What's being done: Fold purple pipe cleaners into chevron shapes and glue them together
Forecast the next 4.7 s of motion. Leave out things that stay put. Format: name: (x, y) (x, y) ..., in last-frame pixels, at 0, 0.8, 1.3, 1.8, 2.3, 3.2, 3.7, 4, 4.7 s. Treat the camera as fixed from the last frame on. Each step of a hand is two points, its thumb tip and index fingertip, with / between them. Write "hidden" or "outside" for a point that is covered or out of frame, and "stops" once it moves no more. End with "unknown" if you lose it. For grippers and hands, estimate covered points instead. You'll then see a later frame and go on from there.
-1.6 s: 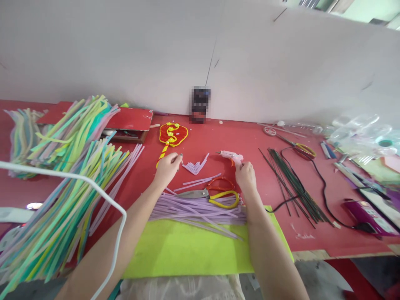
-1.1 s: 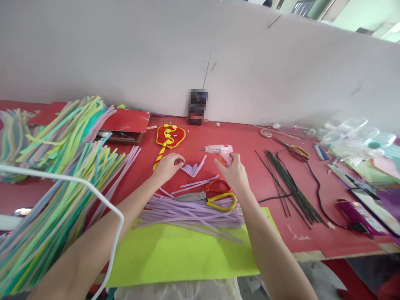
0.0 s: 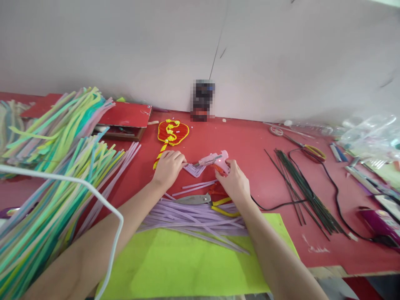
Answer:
left hand: (187, 164)/(184, 165) (186, 162)/(187, 163) (185, 162)/(188, 162) (188, 166)/(191, 163) stops

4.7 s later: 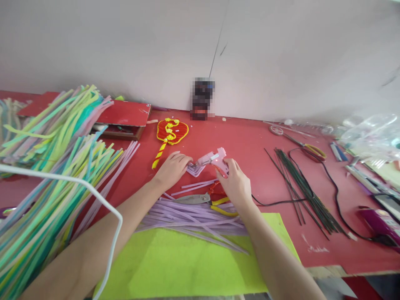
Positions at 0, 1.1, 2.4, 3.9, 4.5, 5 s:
pink hot glue gun: (216, 157) (214, 157) (214, 159) (216, 160) (244, 156) (246, 157)
right hand: (220, 171)/(222, 164) (220, 171)/(221, 164) (220, 172)/(220, 165) (224, 174)/(224, 167) (240, 163)/(247, 164) (238, 159)/(238, 155)

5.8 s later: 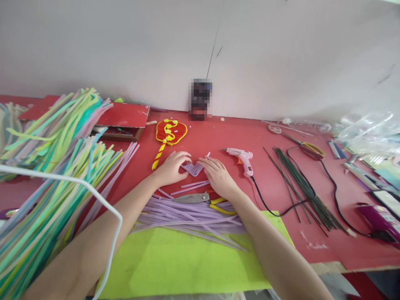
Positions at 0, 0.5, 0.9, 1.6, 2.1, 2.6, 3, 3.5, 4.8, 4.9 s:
left hand: (187, 172)/(191, 164) (188, 171)/(192, 163) (186, 162)/(192, 157) (187, 161)/(194, 158) (182, 174)/(189, 160) (185, 179)/(191, 164) (184, 179)/(191, 164) (184, 180)/(191, 165) (185, 180)/(194, 175) (185, 180)/(194, 175)

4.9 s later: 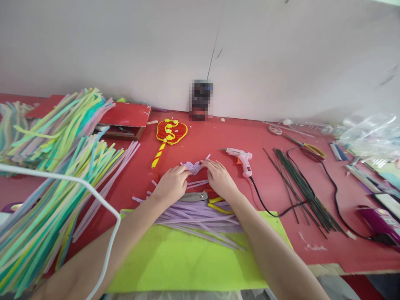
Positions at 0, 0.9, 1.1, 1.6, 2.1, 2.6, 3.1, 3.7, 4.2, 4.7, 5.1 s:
left hand: (183, 179)/(193, 175) (180, 175)/(187, 171) (180, 175)/(190, 170) (180, 174)/(188, 168) (191, 179)/(198, 170) (196, 183)/(200, 170) (195, 182)/(199, 172) (184, 169)/(189, 161) (183, 175)/(187, 164) stops
right hand: (211, 173)/(199, 166) (213, 173)/(199, 172) (211, 173)/(197, 171) (212, 172)/(200, 169) (212, 172)/(199, 168) (212, 171)/(199, 166) (212, 172)/(201, 165) (213, 171)/(200, 163) (199, 177)/(187, 169) (197, 178)/(187, 171) (198, 178)/(189, 172)

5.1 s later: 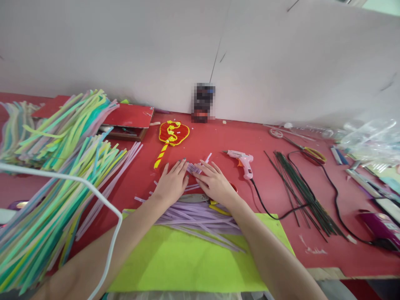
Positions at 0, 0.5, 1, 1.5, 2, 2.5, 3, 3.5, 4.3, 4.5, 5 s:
left hand: (186, 176)/(189, 164) (186, 176)/(189, 165) (185, 175)/(190, 163) (185, 175)/(190, 164) (185, 175)/(190, 164) (185, 175)/(190, 164) (188, 175)/(190, 164) (186, 172)/(189, 159) (189, 179)/(190, 176) (189, 179)/(191, 176) (192, 180)/(196, 173)
right hand: (199, 179)/(191, 174) (199, 179)/(190, 173) (200, 179)/(191, 174) (200, 179)/(191, 173) (200, 179)/(191, 173) (201, 179)/(191, 173) (200, 180)/(192, 174) (210, 172)/(200, 166) (208, 179)/(201, 173) stops

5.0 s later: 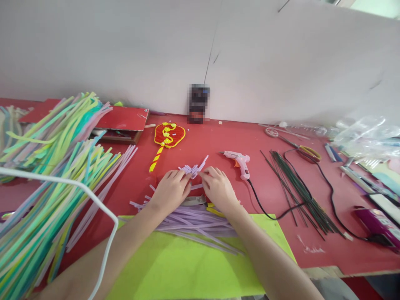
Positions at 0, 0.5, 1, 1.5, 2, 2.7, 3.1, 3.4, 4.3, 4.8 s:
pink hot glue gun: (240, 159) (240, 159) (240, 159) (233, 154) (226, 160) (224, 161) (222, 162) (222, 162) (216, 163) (215, 163)
left hand: (188, 183)/(192, 175) (188, 177)/(189, 176) (194, 177)/(193, 173) (191, 175)/(193, 174) (184, 163)/(188, 162) (190, 170)/(194, 167) (192, 176)/(193, 173) stops
right hand: (205, 179)/(196, 174) (227, 166)/(223, 165) (240, 164)/(244, 166) (237, 163)/(238, 161) (229, 165)/(231, 167) (227, 165)/(229, 168) (219, 173)/(228, 166) (219, 173)/(228, 166) (217, 174)/(221, 165) (216, 174)/(220, 166)

